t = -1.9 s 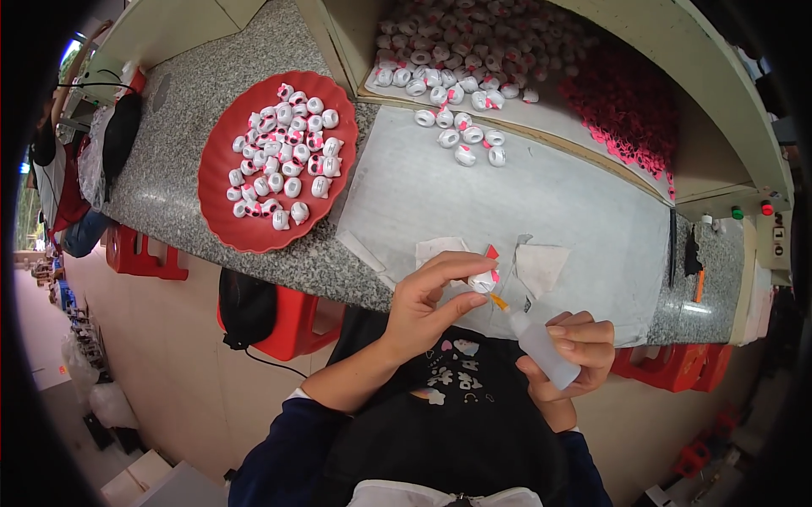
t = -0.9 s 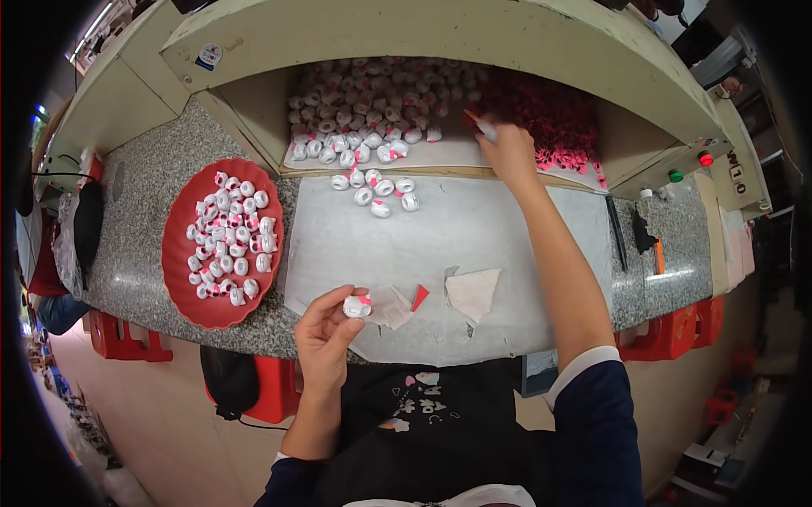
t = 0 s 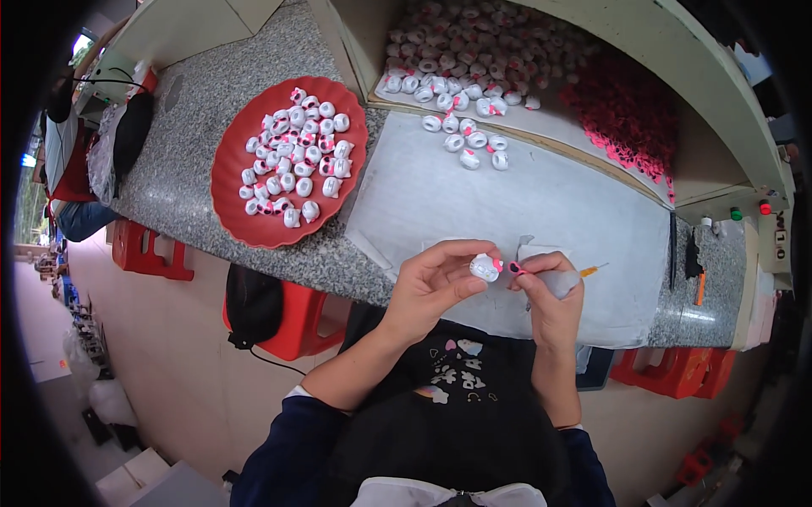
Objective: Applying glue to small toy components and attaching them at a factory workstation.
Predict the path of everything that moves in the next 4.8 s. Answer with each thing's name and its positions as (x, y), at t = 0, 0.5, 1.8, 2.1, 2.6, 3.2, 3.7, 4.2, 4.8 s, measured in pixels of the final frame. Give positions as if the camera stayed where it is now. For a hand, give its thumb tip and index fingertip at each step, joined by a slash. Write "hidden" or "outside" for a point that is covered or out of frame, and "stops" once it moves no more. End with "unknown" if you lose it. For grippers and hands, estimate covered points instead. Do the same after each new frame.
glue bottle with orange nozzle: (560, 281) (544, 297) (536, 304) (525, 305) (526, 307) (547, 287) (571, 302) (575, 297) (587, 319)
white toy cat head: (485, 266) (484, 283) (490, 297) (479, 296) (479, 299) (268, 218) stops
white toy cat head: (497, 142) (497, 142) (497, 142) (497, 142) (497, 142) (497, 142) (491, 139) (484, 137) (470, 266)
pink toy sunglasses: (515, 267) (488, 292) (490, 307) (479, 305) (480, 308) hidden hidden hidden hidden
left hand: (483, 287)/(487, 246) (475, 298)/(487, 273) (482, 314)/(492, 285) (474, 314)/(481, 286) (472, 316)/(481, 292) (276, 227)/(266, 200) (499, 163)/(515, 153) (490, 155)/(498, 137) (462, 281)/(459, 258)
right hand: (521, 274)/(528, 271) (498, 296)/(506, 290) (490, 308)/(498, 284) (485, 309)/(494, 283) (484, 312)/(488, 289) (513, 281)/(517, 254) (547, 303)/(567, 261) (564, 311)/(579, 262) (581, 329)/(604, 306)

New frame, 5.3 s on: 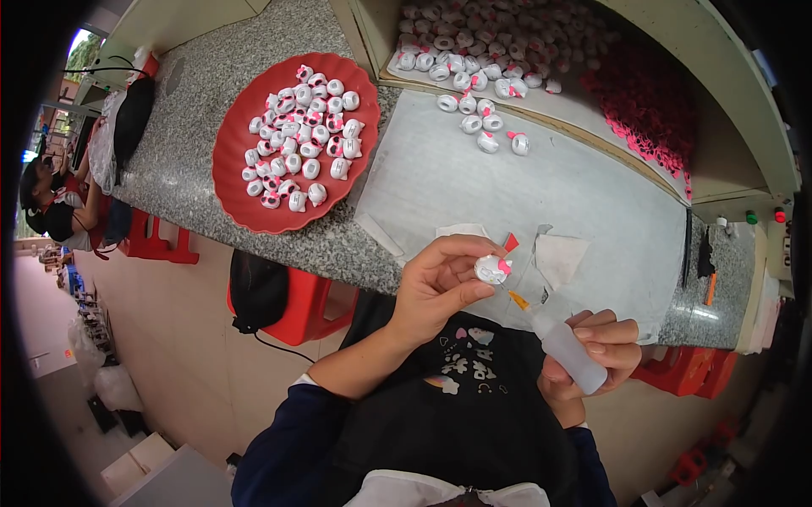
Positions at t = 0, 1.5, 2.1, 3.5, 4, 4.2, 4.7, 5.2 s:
glue bottle with orange nozzle: (567, 350) (561, 347) (553, 348) (571, 154) (562, 267) (569, 283) (549, 282) (538, 292)
white toy cat head: (492, 269) (487, 268) (492, 274) (420, 213) (488, 254) (489, 258) (490, 270) (494, 281)
pink toy sunglasses: hidden hidden hidden (536, 149) (512, 254) (516, 284) (497, 284) (496, 292)
left hand: (492, 294)/(486, 249) (488, 293)/(481, 250) (490, 295)/(492, 265) (416, 236)/(405, 192) (491, 278)/(489, 233) (491, 278)/(492, 244) (491, 292)/(493, 256) (486, 300)/(499, 266)
right hand: (528, 373)/(594, 350) (523, 366)/(585, 349) (521, 366)/(574, 346) (545, 151)/(548, 146) (526, 259)/(535, 256) (534, 283)/(541, 279) (510, 284)/(521, 276) (492, 305)/(504, 266)

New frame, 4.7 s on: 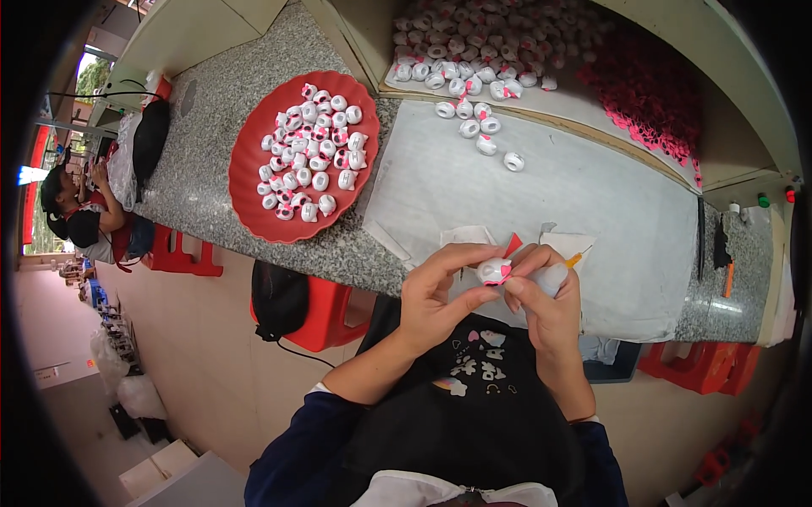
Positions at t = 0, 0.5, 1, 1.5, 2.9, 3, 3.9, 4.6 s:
glue bottle with orange nozzle: (549, 279) (539, 289) (545, 289) (545, 286) (542, 285) (542, 285) (599, 296) (614, 301)
white toy cat head: (494, 270) (491, 279) (496, 276) (497, 274) (458, 303) (458, 302) (331, 187) (331, 187)
white toy cat head: (514, 161) (514, 161) (514, 161) (514, 161) (514, 161) (514, 161) hidden (478, 251)
left hand: (491, 291)/(490, 255) (486, 298)/(497, 265) (490, 293)/(501, 262) (489, 291)/(499, 261) (486, 311)/(495, 285) (484, 313)/(492, 285) (513, 174)/(527, 162) (480, 273)/(476, 242)
right hand: (510, 282)/(522, 273) (494, 304)/(504, 265) (505, 292)/(509, 261) (508, 288)/(509, 263) (504, 307)/(517, 277) (502, 302)/(513, 271) (592, 307)/(601, 271) (611, 316)/(631, 284)

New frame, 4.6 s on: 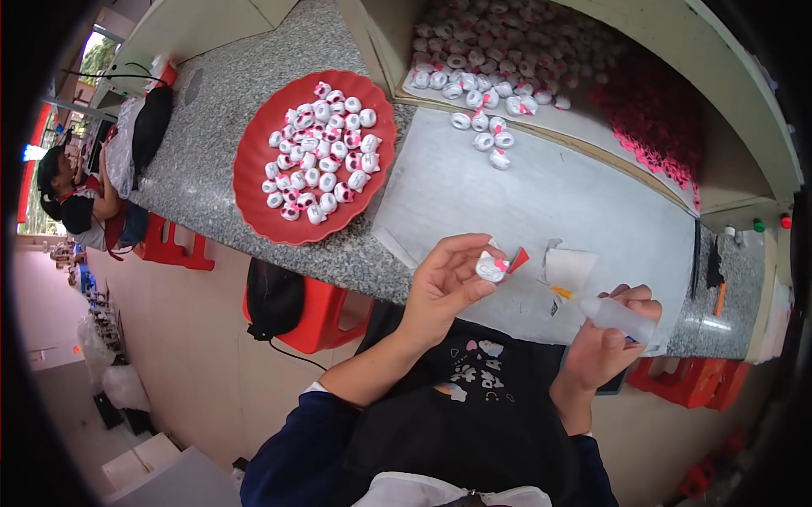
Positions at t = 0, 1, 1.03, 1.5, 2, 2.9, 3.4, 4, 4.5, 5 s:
glue bottle with orange nozzle: (618, 318) (565, 353) (566, 353) (568, 351) (563, 351) (633, 208) (611, 103) (570, 302) (572, 312) (560, 306)
white toy cat head: (491, 265) (497, 275) (497, 275) (500, 280) (503, 283) (444, 238) (461, 240) (489, 258) (503, 275) (511, 285)
pink toy sunglasses: hidden hidden hidden hidden hidden hidden hidden (533, 282) (522, 297) (511, 294)
right hand: (616, 333)/(634, 303) (530, 369)/(582, 348) (530, 369)/(583, 348) (533, 366)/(585, 347) (530, 366)/(581, 348) (623, 222)/(634, 197) (603, 104)/(613, 97) (534, 291)/(536, 282) (532, 303)/(539, 297) (523, 296)/(531, 293)

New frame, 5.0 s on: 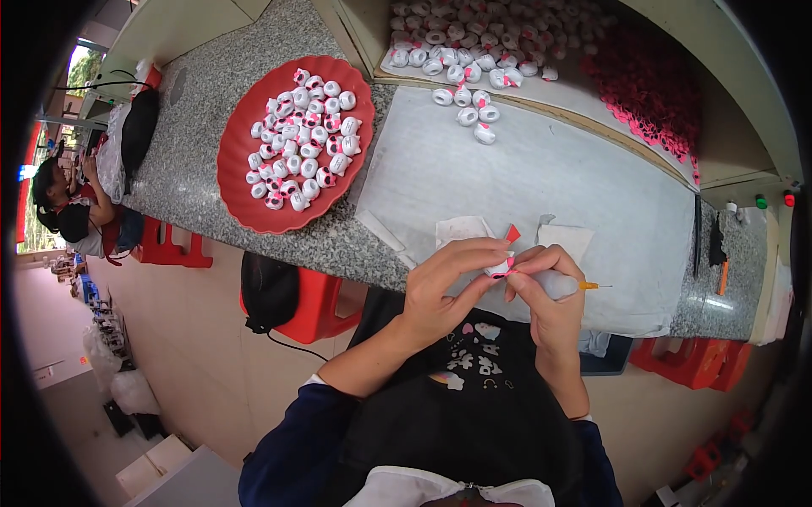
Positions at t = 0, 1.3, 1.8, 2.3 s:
right hand: (513, 276)/(521, 271) (507, 289)/(510, 260) (508, 291)/(510, 261) (515, 284)/(510, 258)

